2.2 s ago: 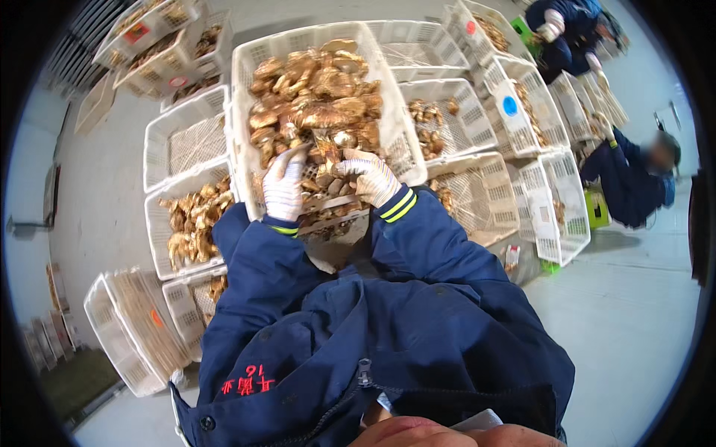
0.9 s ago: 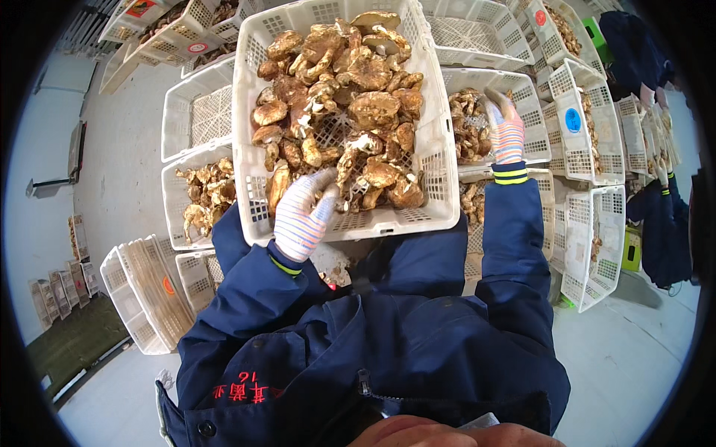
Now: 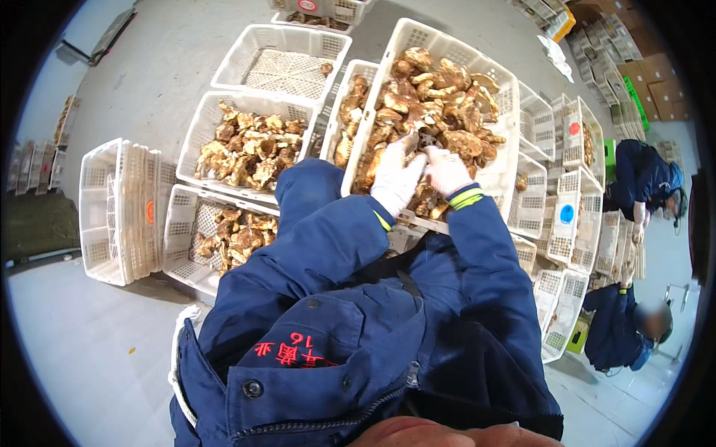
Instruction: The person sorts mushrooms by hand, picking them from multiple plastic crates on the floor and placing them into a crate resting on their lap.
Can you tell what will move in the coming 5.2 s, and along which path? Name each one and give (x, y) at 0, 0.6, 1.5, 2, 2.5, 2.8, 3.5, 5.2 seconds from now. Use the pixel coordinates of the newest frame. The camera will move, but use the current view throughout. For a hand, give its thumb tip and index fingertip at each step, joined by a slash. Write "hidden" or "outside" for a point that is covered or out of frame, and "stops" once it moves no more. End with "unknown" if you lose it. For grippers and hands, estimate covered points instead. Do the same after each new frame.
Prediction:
brown mushroom with pale underside: (424, 121) (444, 122) (458, 135) (418, 122) (211, 254) (216, 236) hidden hidden
brown mushroom with whitish stem: hidden hidden hidden hidden hidden hidden (416, 121) (218, 252)
left hand: (423, 157)/(413, 138) (423, 151)/(433, 163) (441, 182)/(442, 169) (413, 158)/(416, 151) (220, 260)/(219, 263) (225, 238)/(206, 243) (403, 133)/(405, 123) (221, 261)/(215, 257)
right hand: (428, 165)/(429, 152) (490, 179)/(492, 161) (459, 149)/(446, 136) (452, 161)/(449, 130) (451, 201)/(452, 192) (455, 206)/(457, 196) (408, 149)/(413, 143) (413, 175)/(415, 169)

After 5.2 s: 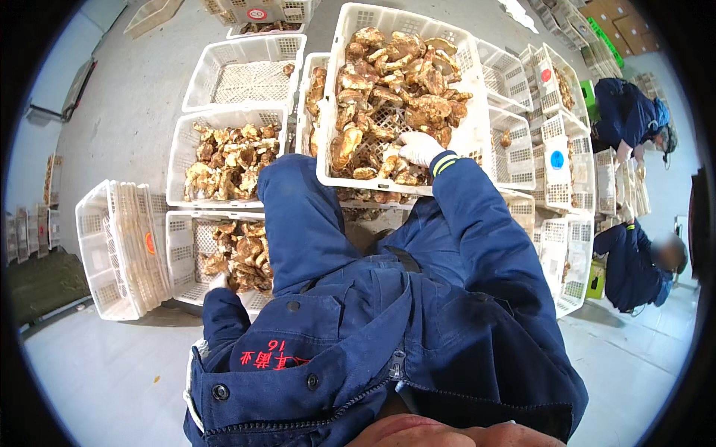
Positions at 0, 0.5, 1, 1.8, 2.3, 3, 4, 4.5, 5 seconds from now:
round-capped golden mushroom: hidden (412, 125) (413, 131) (399, 131) (378, 119) (486, 163) hidden hidden hidden
large long-stemmed brown mushroom: hidden hidden hidden hidden hidden hidden (384, 125) (380, 124) (417, 96)
left hand: (223, 274)/(216, 271) (346, 145)/(358, 143) (406, 146)/(408, 139) (401, 155)/(400, 138) (388, 144)/(384, 123) (388, 161)/(389, 153) (416, 161)/(417, 156) (416, 160)/(416, 153) (411, 126)/(418, 127)
right hand: (390, 151)/(392, 145) (430, 119)/(423, 102) (431, 149)/(433, 138) (425, 138)/(420, 132) (407, 168)/(424, 135) (481, 168)/(484, 171) (387, 131)/(390, 118) (400, 134)/(408, 126) (442, 125)/(419, 127)

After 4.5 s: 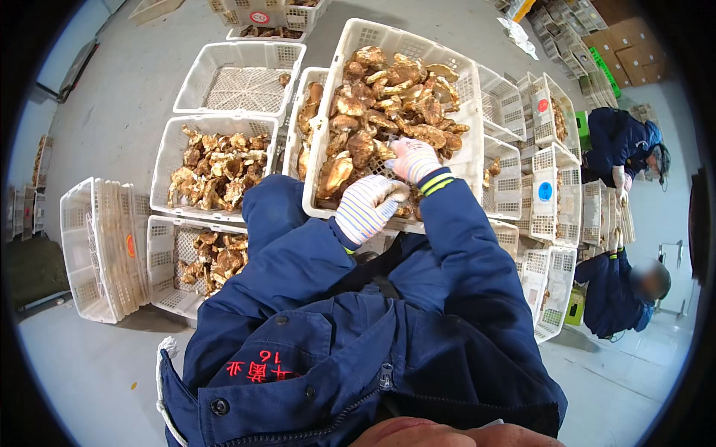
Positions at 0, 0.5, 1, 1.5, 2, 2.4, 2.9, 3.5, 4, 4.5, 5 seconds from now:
large long-stemmed brown mushroom: (369, 150) (409, 128) (385, 129) (436, 148) (432, 150) (431, 150) (427, 144) (167, 155) (191, 185) hidden hidden
flat-capped brown mushroom: hidden hidden hidden hidden hidden hidden hidden hidden (415, 145) (415, 145) (415, 131)
left hand: (403, 196)/(403, 188) (400, 160)/(407, 160) (393, 164)/(381, 148) (394, 156)/(394, 154) (417, 193)/(412, 170) (417, 196)/(413, 176) (417, 193)/(414, 184) (192, 181)/(192, 178) (192, 191)/(181, 198) (263, 122)/(266, 106) (383, 144)/(387, 140)
right hand: (389, 162)/(397, 154) (432, 159)/(409, 160) (405, 164)/(395, 161) (438, 159)/(432, 150) (430, 160)/(425, 147) (425, 163)/(426, 151) (431, 161)/(427, 150) (429, 205)/(429, 194) (428, 208)/(429, 198) (425, 170)/(426, 156) (418, 132)/(404, 128)

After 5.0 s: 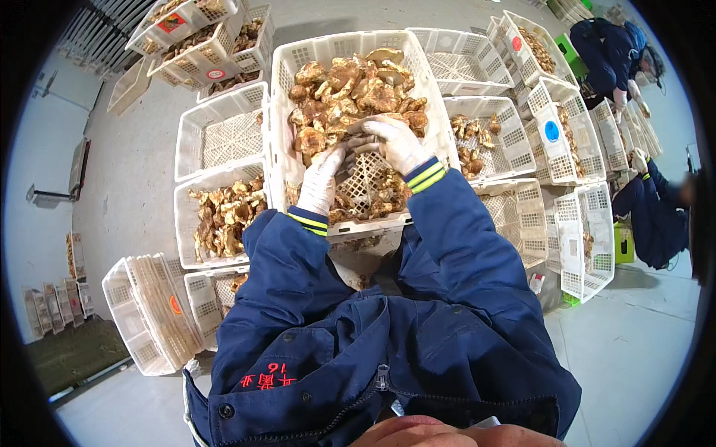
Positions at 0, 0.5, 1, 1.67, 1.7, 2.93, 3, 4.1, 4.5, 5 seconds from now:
flat-capped brown mushroom: (375, 124) (392, 128) (366, 131) (219, 208) (210, 211) hidden hidden hidden hidden hidden
brown mushroom with thick stem: hidden hidden hidden hidden hidden (355, 128) (354, 128) (339, 138) (332, 143) (352, 127)
left hand: (348, 148)/(356, 142) (346, 151)/(350, 144) (362, 149)/(371, 155) (213, 205)/(221, 206) (205, 213)/(213, 214) (342, 145)/(346, 143) (341, 146)/(345, 143) (322, 148)/(334, 147) (324, 149)/(351, 155) (351, 151)/(354, 143)
right hand: (377, 124)/(365, 125) (390, 138)/(390, 134) (375, 106)/(374, 92) (447, 137)/(443, 126) (443, 139)/(438, 128) (386, 168)/(385, 157) (385, 169)/(384, 158) (372, 166)/(373, 154) (394, 179)/(394, 150) (396, 142)/(394, 131)

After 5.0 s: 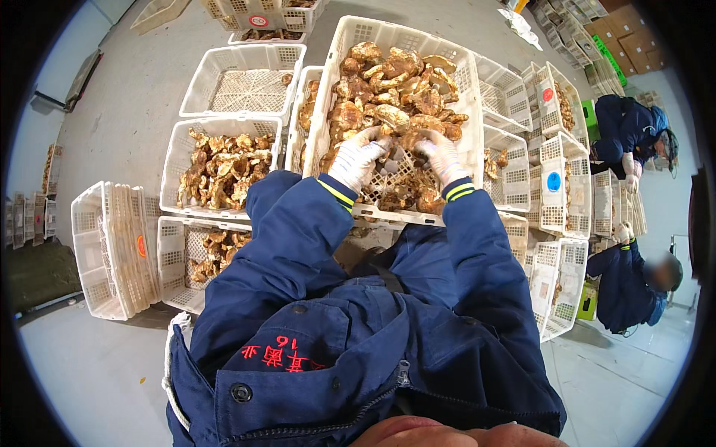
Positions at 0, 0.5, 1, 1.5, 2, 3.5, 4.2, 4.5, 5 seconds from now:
brown mushroom with thick stem: (386, 117) (387, 124) (209, 148) (211, 169) hidden hidden hidden hidden hidden
large broad-capped brown mushroom: (426, 125) (426, 125) (426, 125) (426, 125) (426, 125) (419, 148) (407, 129) (399, 122) (395, 114)
left hand: (384, 140)/(386, 133) (397, 145)/(400, 134) (230, 157)/(236, 155) (206, 159)/(210, 159) (380, 135)/(384, 133) (392, 146)/(399, 144) (394, 150)/(398, 145) (381, 142)/(384, 137) (369, 132)/(387, 138)
right hand: (419, 145)/(418, 134) (417, 135)/(411, 120) (431, 181)/(435, 166) (440, 163)/(439, 154) (405, 181)/(407, 167) (440, 121)/(432, 114) (399, 152)/(403, 134) (417, 143)/(414, 128) (409, 171)/(416, 169)

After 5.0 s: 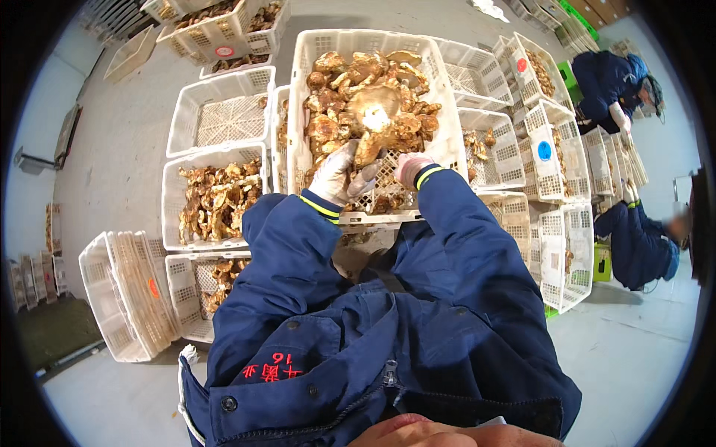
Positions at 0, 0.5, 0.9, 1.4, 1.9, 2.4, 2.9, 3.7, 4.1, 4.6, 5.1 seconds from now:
large broad-capped brown mushroom: (375, 117) (247, 111) (222, 243) hidden hidden hidden hidden hidden hidden hidden hidden
brown mushroom with slender curved stem: hidden hidden hidden (408, 149) (368, 130) (380, 138) (358, 122) hidden hidden hidden hidden
small stubby brown mushroom: hidden hidden hidden hidden hidden hidden hidden (381, 181) (361, 154) (281, 138) (229, 261)
left hand: (350, 140)/(369, 142) (239, 156)/(246, 146) (217, 232)/(220, 231) (204, 298)/(198, 299) (344, 135)/(362, 136) (363, 149)/(373, 146) (343, 160)/(345, 153) (269, 180)/(276, 171) (360, 150)/(365, 145) (280, 151)/(286, 144) (231, 249)/(235, 250)
right hand: (401, 170)/(408, 166) (393, 180)/(412, 171) (403, 176)/(412, 170) (419, 136)/(414, 133) (379, 172)/(370, 146) (391, 149)/(376, 138) (379, 154)/(374, 136) (380, 166)/(381, 158) (378, 171)/(379, 158) (373, 177)/(376, 165) (350, 186)/(361, 174)

